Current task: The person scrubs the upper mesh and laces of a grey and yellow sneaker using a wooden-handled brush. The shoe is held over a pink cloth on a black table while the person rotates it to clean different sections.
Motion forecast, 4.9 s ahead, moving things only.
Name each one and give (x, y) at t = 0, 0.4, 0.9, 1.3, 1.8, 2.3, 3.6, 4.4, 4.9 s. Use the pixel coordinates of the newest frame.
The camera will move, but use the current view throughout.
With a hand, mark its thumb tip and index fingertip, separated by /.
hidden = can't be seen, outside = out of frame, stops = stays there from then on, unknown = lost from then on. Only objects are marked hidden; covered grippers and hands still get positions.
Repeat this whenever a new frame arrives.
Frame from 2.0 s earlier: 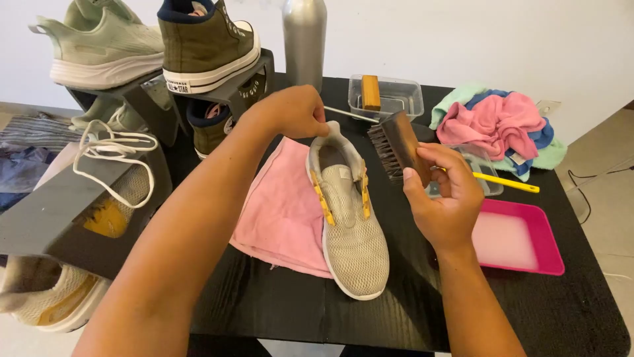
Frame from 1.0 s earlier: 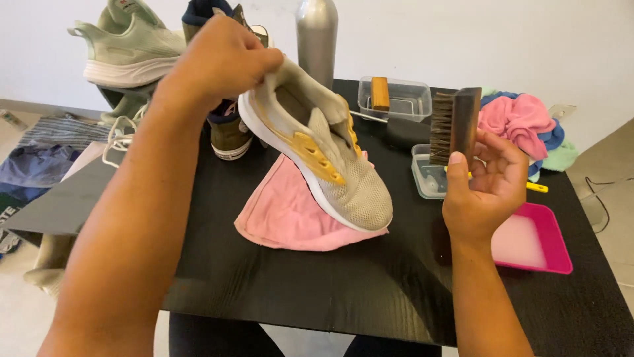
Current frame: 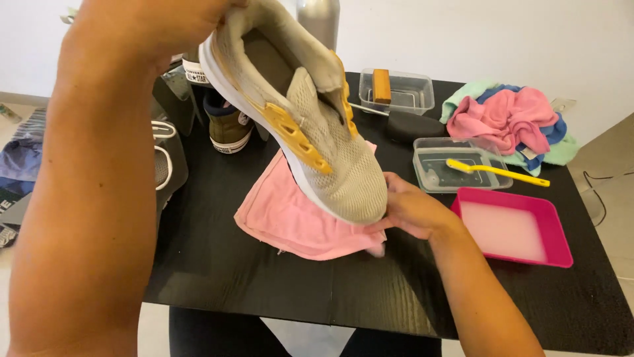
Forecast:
grey and yellow sneaker: (302, 121) (298, 141) (319, 178) (316, 179) (319, 165) (314, 153) (326, 153) (330, 155) (329, 166)
wooden brush with dark bristles: (423, 137) (420, 141) (362, 195) (366, 194) (370, 182) (336, 155) (360, 150) (396, 140) (374, 162)
pink cloth: (302, 216) (329, 219) stops
left hand: (250, 54)/(243, 70) (244, 53)/(239, 67) (263, 140)/(248, 154) (269, 187)/(271, 143) (283, 175)/(280, 145) (288, 166)/(276, 155) (297, 166)/(281, 156) (295, 168)/(286, 155) (289, 180)/(274, 162)
right hand: (367, 193)/(367, 180) (422, 161)/(458, 132) (377, 214)/(363, 181) (386, 210)/(366, 183) (380, 200)/(375, 170) (357, 164)/(342, 145) (335, 172)/(354, 137) (373, 158)/(394, 123) (366, 193)/(371, 138)

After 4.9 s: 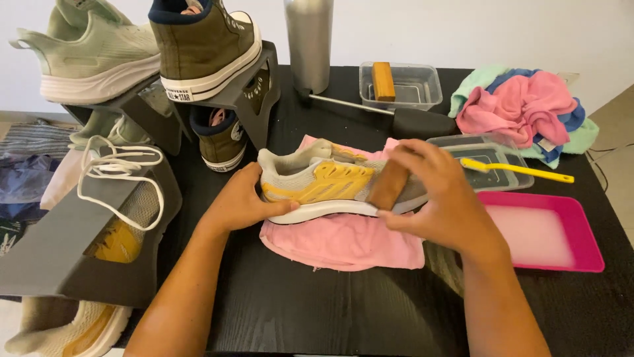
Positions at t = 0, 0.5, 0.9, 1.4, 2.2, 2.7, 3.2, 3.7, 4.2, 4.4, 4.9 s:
grey and yellow sneaker: (337, 183) (343, 187) (343, 191) (344, 191) (348, 197) (368, 205) (354, 204) (354, 203) (349, 204) (350, 204) (350, 197)
wooden brush with dark bristles: (390, 183) (395, 180) (390, 192) (389, 199) (412, 199) (432, 181) (393, 197) (409, 193) (424, 196) (404, 207) (408, 199)
left hand: (295, 205)/(274, 183) (290, 218)/(286, 176) (290, 218)/(288, 173) (290, 219)/(287, 173) (319, 188)/(306, 183) (354, 187)/(346, 182) (341, 183)/(337, 179) (328, 217)/(323, 208) (310, 222)/(311, 209) (313, 219)/(311, 206) (317, 190)/(308, 188)
right hand: (384, 218)/(385, 156) (394, 220)/(385, 168) (398, 234)/(380, 183) (396, 235)/(378, 187) (411, 232)/(401, 184) (420, 218)/(424, 164) (398, 235)/(386, 183) (411, 228)/(396, 185) (422, 230)/(415, 184) (405, 244)/(394, 193) (397, 232)/(400, 177)

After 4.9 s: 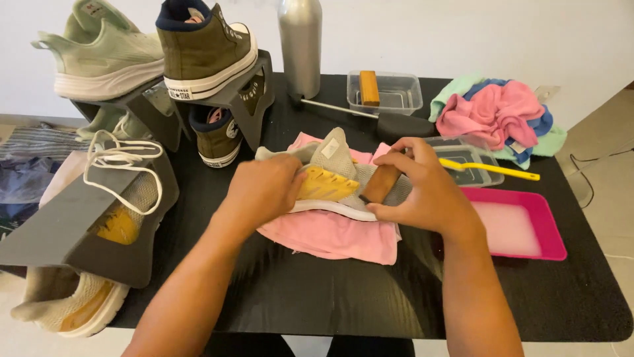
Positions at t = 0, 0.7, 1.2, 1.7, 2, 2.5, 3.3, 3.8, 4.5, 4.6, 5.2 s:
grey and yellow sneaker: (332, 183) (319, 166) (324, 166) (313, 171) (310, 176) (314, 174) (311, 178) (315, 175) (313, 185) (315, 185) (311, 180)
wooden brush with dark bristles: (381, 182) (344, 171) (363, 169) (393, 174) (389, 185) (393, 181) (383, 178) (372, 180) (366, 157) (356, 161) (331, 185)
left hand: (302, 176)/(294, 175) (297, 144)/(292, 156) (298, 147)/(292, 156) (284, 157)/(280, 164) (283, 170)/(275, 174) (286, 172)/(278, 176) (282, 176)/(280, 173) (278, 177)/(277, 173) (307, 162)/(279, 156) (313, 161)/(288, 167) (310, 155)/(286, 161)
right hand: (372, 212)/(374, 163) (326, 195)/(343, 156) (341, 193)/(364, 151) (383, 206)/(392, 158) (385, 219)/(387, 173) (396, 214)/(388, 170) (389, 208)/(375, 176) (374, 210)/(365, 170) (350, 185)/(373, 143) (341, 188)/(363, 145) (321, 213)/(345, 162)

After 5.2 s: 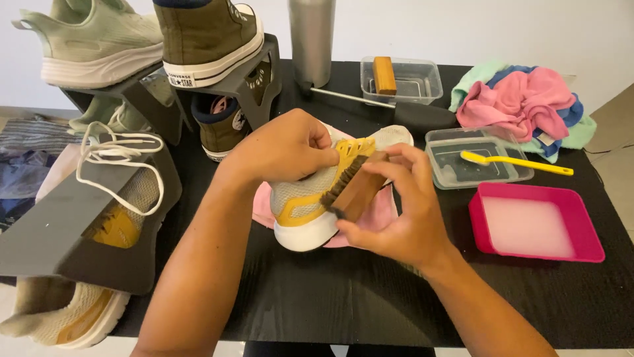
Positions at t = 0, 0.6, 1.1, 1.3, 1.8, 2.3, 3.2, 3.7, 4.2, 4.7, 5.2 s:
wooden brush with dark bristles: (355, 188) (374, 174) (375, 163) (382, 158) (369, 167) (358, 189) (348, 203) (351, 208) (361, 196) (372, 182) (373, 182)
left hand: (330, 155)/(305, 161) (324, 157)/(296, 151) (336, 162)/(309, 167) (335, 171)/(328, 179) (332, 165)/(330, 172) (338, 150)/(334, 160) (352, 153)/(342, 164) (358, 157)/(345, 166) (354, 154)/(341, 165) (349, 152)/(339, 165) (344, 147)/(332, 161)
right hand: (343, 220)/(372, 163) (353, 202)/(378, 156) (363, 190)/(390, 143) (371, 178)/(400, 137) (349, 204)/(382, 146) (337, 238)/(367, 168) (326, 244)/(380, 176) (325, 247)/(380, 177) (337, 229)/(390, 167) (354, 220)/(396, 149) (357, 219)/(383, 163)

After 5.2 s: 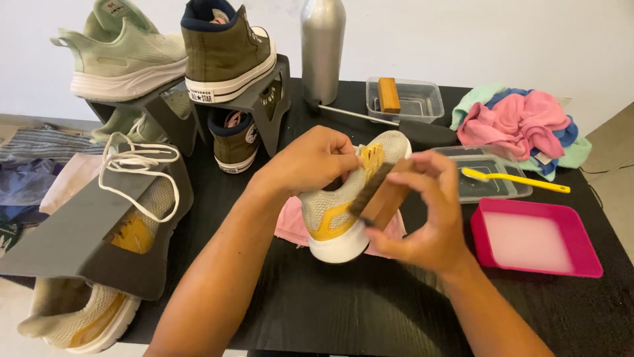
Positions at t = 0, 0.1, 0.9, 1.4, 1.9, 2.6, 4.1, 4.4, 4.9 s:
grey and yellow sneaker: (352, 193) (351, 192) (348, 189) (352, 183) (340, 188) (340, 180) (342, 193) stops
wooden brush with dark bristles: (383, 195) (362, 217) (391, 166) (404, 158) (401, 165) (353, 207) (338, 239) (364, 206) (369, 200)
left hand: (356, 162)/(345, 175) (355, 165)/(346, 176) (340, 160)/(337, 172) (344, 163)/(341, 174) (322, 171)/(321, 178) (327, 187)/(329, 194) (314, 185)/(277, 192) (311, 184)/(277, 193) (308, 185)/(281, 193)
right hand: (367, 230)/(394, 177) (346, 258)/(371, 200) (377, 194)/(410, 153) (387, 183)/(426, 138) (382, 192)/(422, 143) (345, 250)/(370, 178) (323, 283)/(345, 212) (346, 239)/(379, 181) (347, 234)/(381, 178)

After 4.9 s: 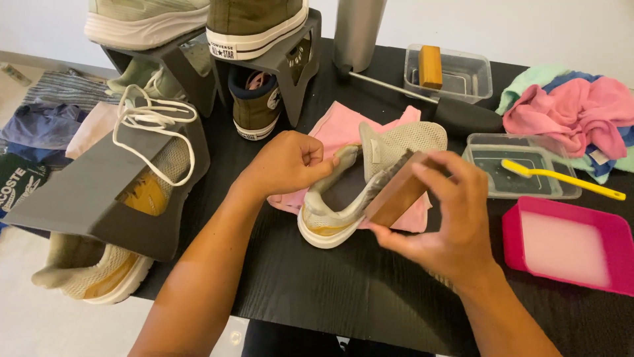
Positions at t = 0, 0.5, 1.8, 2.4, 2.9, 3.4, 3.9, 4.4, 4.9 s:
wooden brush with dark bristles: (399, 190) (393, 194) (342, 265) (326, 261) (341, 257) (351, 250) (403, 188) (425, 169) (431, 167)
left hand: (330, 163)/(301, 170) (333, 164)/(302, 173) (340, 167)/(302, 176) (338, 168)/(301, 176) (339, 168)/(303, 179) (341, 165)/(303, 174) (339, 167)/(306, 178) (333, 159)/(345, 142) (335, 158)/(358, 148)
right hand: (368, 223)/(418, 168) (370, 229)/(417, 167) (345, 292)/(328, 249) (331, 292)/(327, 261) (340, 298)/(335, 250) (350, 293)/(350, 241) (389, 226)/(416, 167) (408, 200)/(449, 134) (414, 190)/(450, 136)

